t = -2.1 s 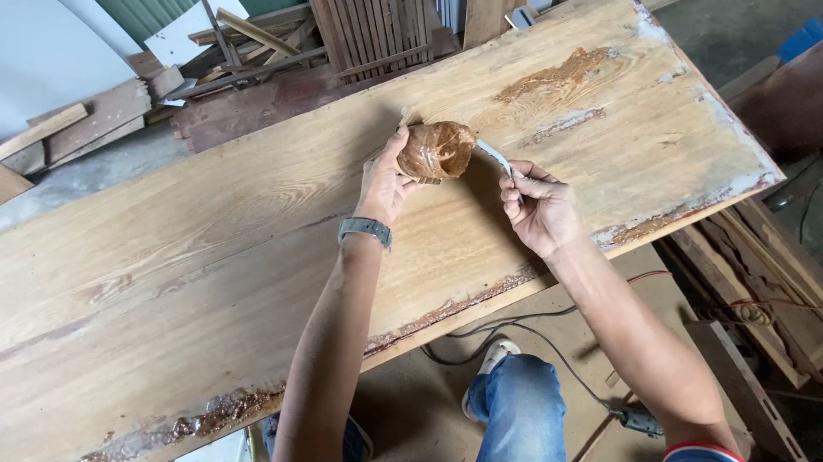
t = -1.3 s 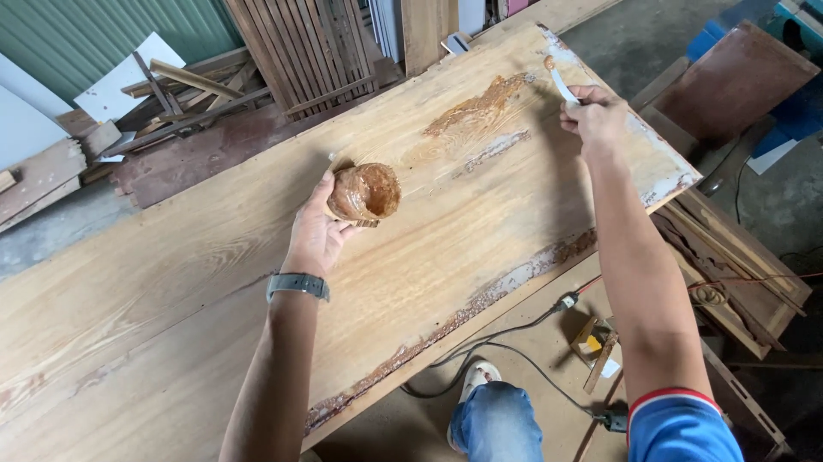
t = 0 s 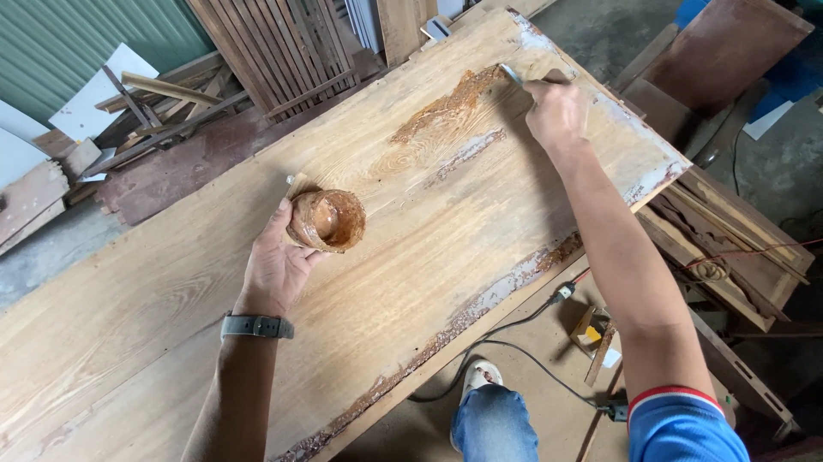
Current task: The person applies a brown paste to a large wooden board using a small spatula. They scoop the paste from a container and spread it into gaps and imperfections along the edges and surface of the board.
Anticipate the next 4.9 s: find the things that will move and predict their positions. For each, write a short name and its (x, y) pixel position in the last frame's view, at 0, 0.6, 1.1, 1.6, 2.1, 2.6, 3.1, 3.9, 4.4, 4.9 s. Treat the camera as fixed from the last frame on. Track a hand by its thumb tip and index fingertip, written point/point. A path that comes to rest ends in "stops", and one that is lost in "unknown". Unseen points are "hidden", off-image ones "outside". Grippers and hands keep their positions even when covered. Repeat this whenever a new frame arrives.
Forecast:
small narrow spatula: (516, 78) (511, 82) (507, 92) (485, 108) (514, 77) (489, 91) (520, 78) (475, 121) (505, 86) (460, 122)
right hand: (552, 102)/(523, 84) (536, 92)/(514, 84) (532, 105)/(511, 98) (512, 131)/(491, 128) (544, 90)/(518, 81) (517, 100)/(496, 96) (548, 89)/(528, 80) (502, 134)/(485, 135) (533, 95)/(511, 88) (490, 142)/(469, 139)

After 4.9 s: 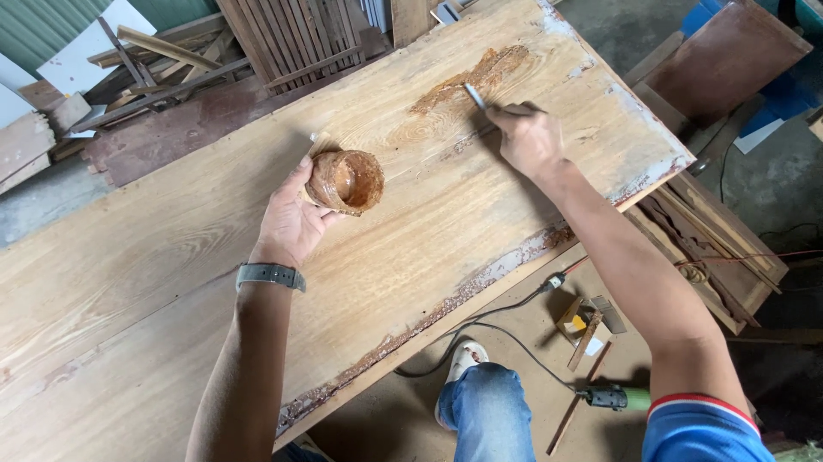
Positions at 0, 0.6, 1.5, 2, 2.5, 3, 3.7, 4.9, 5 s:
paste-coated brown cup: (346, 181) (346, 181) (359, 289) (364, 435) (354, 405) (384, 274) (355, 165) (342, 150) (341, 150)
small narrow spatula: (478, 100) (471, 107) (432, 366) outside outside (423, 288) (479, 146) (573, 25) (573, 28)
left hand: (310, 155)/(321, 155) (310, 156)/(323, 157) (318, 300)/(332, 274) (315, 442)/(331, 408) (317, 400)/(325, 370) (360, 249)/(364, 250) (324, 153)/(342, 155) (313, 131)/(341, 125) (315, 131)/(339, 123)
right hand: (505, 122)/(485, 118) (492, 139)/(473, 127) (463, 374)/(459, 371) outside outside (441, 293)/(440, 295) (491, 160)/(486, 164) (586, 43)/(580, 34) (586, 37)/(580, 39)

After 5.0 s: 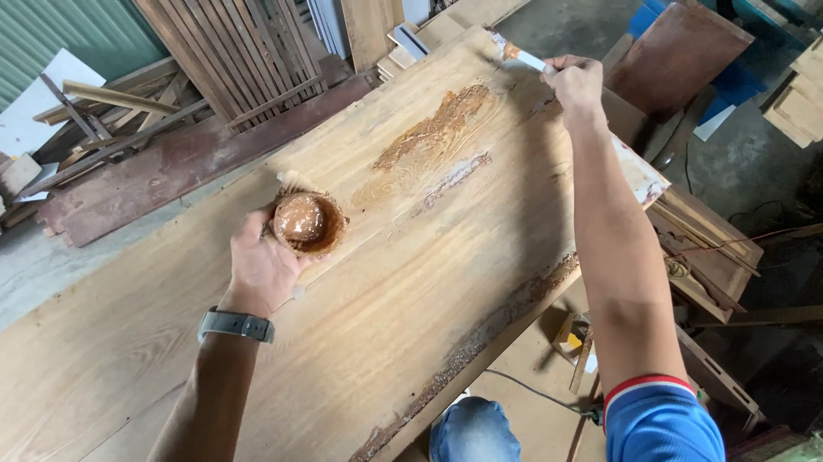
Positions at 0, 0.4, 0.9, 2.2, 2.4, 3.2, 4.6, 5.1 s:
paste-coated brown cup: (306, 222) (305, 220) (305, 217) (306, 217) (307, 218) (311, 208) outside outside
small narrow spatula: (532, 62) (529, 62) (522, 66) (521, 76) (517, 81) (514, 142) (521, 377) (470, 377)
left hand: (274, 208)/(300, 192) (273, 205)/(297, 189) (272, 204)/(302, 188) (270, 205)/(298, 188) (271, 204)/(301, 189) (272, 204)/(299, 196) outside/(358, 459) outside
right hand: (547, 70)/(542, 73) (540, 65)/(542, 66) (549, 76)/(530, 72) (553, 98)/(528, 81) (551, 102)/(527, 85) (522, 166)/(517, 157) (541, 398)/(530, 388) (491, 393)/(481, 382)

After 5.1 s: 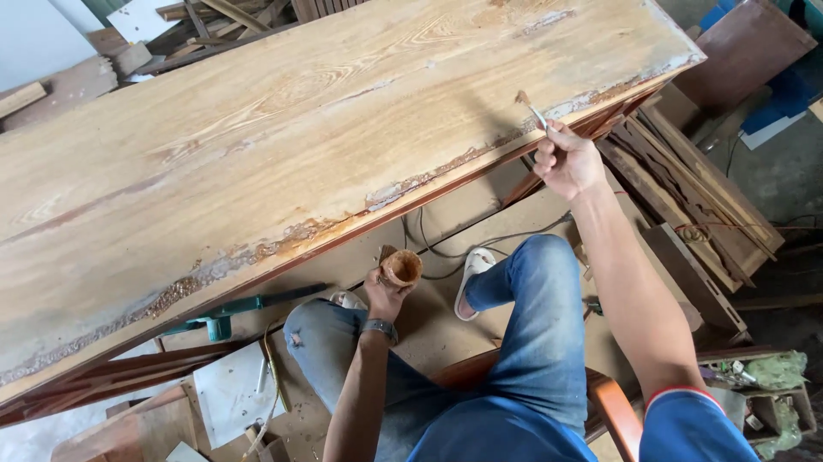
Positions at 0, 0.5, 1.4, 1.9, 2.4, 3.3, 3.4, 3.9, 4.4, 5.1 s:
paste-coated brown cup: (401, 268) (410, 264) (418, 263) (418, 261) stops
small narrow spatula: (538, 117) (518, 49) (503, 52) (514, 45) (497, 51) (499, 48) (489, 51) (505, 44) (479, 60) (508, 48)
left hand: (379, 264)/(393, 260) (389, 257)/(395, 256) (395, 257)/(406, 253) (396, 255)/(406, 250) (397, 254)/(408, 249) stops
right hand: (550, 128)/(544, 122) (527, 56)/(524, 53) (520, 70)/(504, 59) (527, 49)/(517, 45) (512, 59)/(500, 55) (515, 66)/(499, 59) (507, 69)/(489, 64) (521, 59)/(505, 53) (502, 72)/(484, 70) (534, 69)/(516, 53)

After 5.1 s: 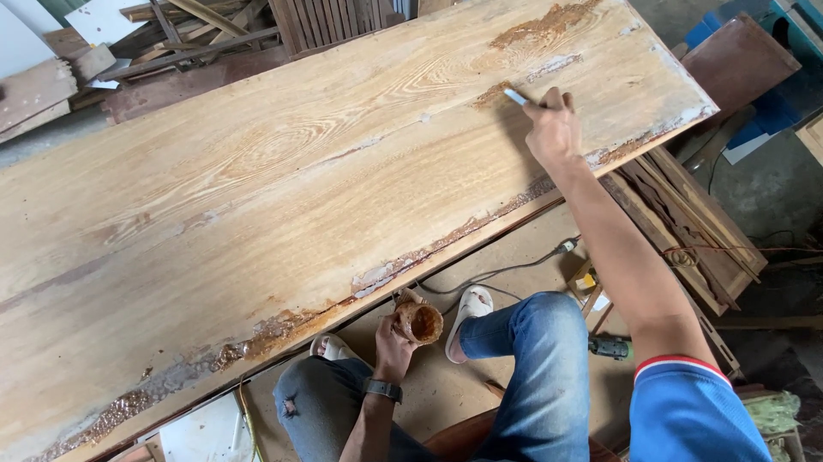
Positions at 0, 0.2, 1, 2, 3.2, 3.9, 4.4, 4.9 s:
paste-coated brown cup: (419, 322) (419, 322) (417, 323) (406, 297) (362, 368) (372, 372) (396, 367) (407, 370)
small narrow spatula: (517, 99) (540, 87) (523, 98) (497, 338) (400, 373) (415, 344) (362, 292) (354, 295)
left hand: (395, 315)/(409, 306) (396, 316)/(409, 305) (395, 315)/(406, 306) (366, 289)/(380, 266) (329, 376)/(312, 341) (335, 390)/(350, 363) (366, 370)/(379, 357) (380, 370)/(390, 363)
right hand: (545, 123)/(526, 104) (559, 114)/(546, 99) (536, 111)/(521, 105) (532, 320)/(501, 340) (417, 377)/(404, 368) (431, 344)/(422, 334) (373, 280)/(367, 290) (385, 279)/(370, 303)

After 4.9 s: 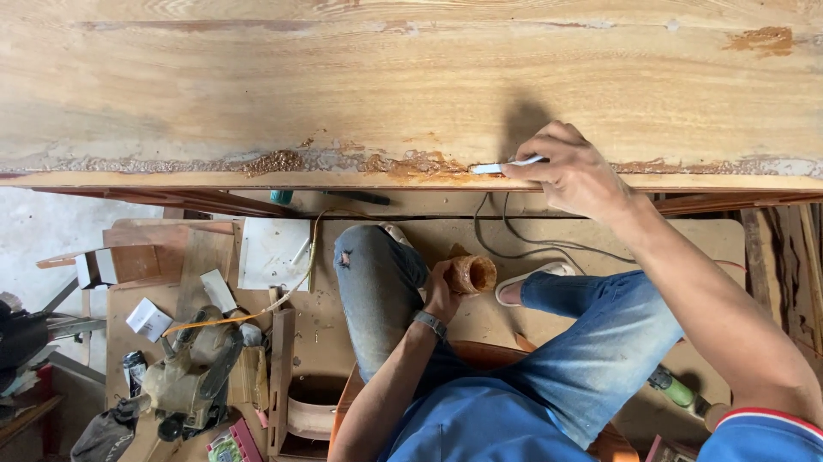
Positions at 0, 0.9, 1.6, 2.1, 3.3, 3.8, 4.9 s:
paste-coated brown cup: (471, 275) (416, 237) (355, 257) (298, 274) (260, 277) (276, 276) (270, 278)
small narrow spatula: (499, 167) (455, 184) (333, 208) (322, 263) (214, 231) (25, 138) outside
left hand: (450, 261)/(458, 262) (387, 228)/(406, 222) (381, 223)/(393, 220) (258, 268)/(269, 263) (231, 296)/(246, 270) (253, 291)/(263, 266) (253, 292)/(265, 264)
right hand: (536, 167)/(513, 180) (465, 207)/(454, 201) (359, 222)/(342, 211) (339, 268)/(330, 272) (225, 228)/(219, 228) (43, 129)/(28, 133) outside

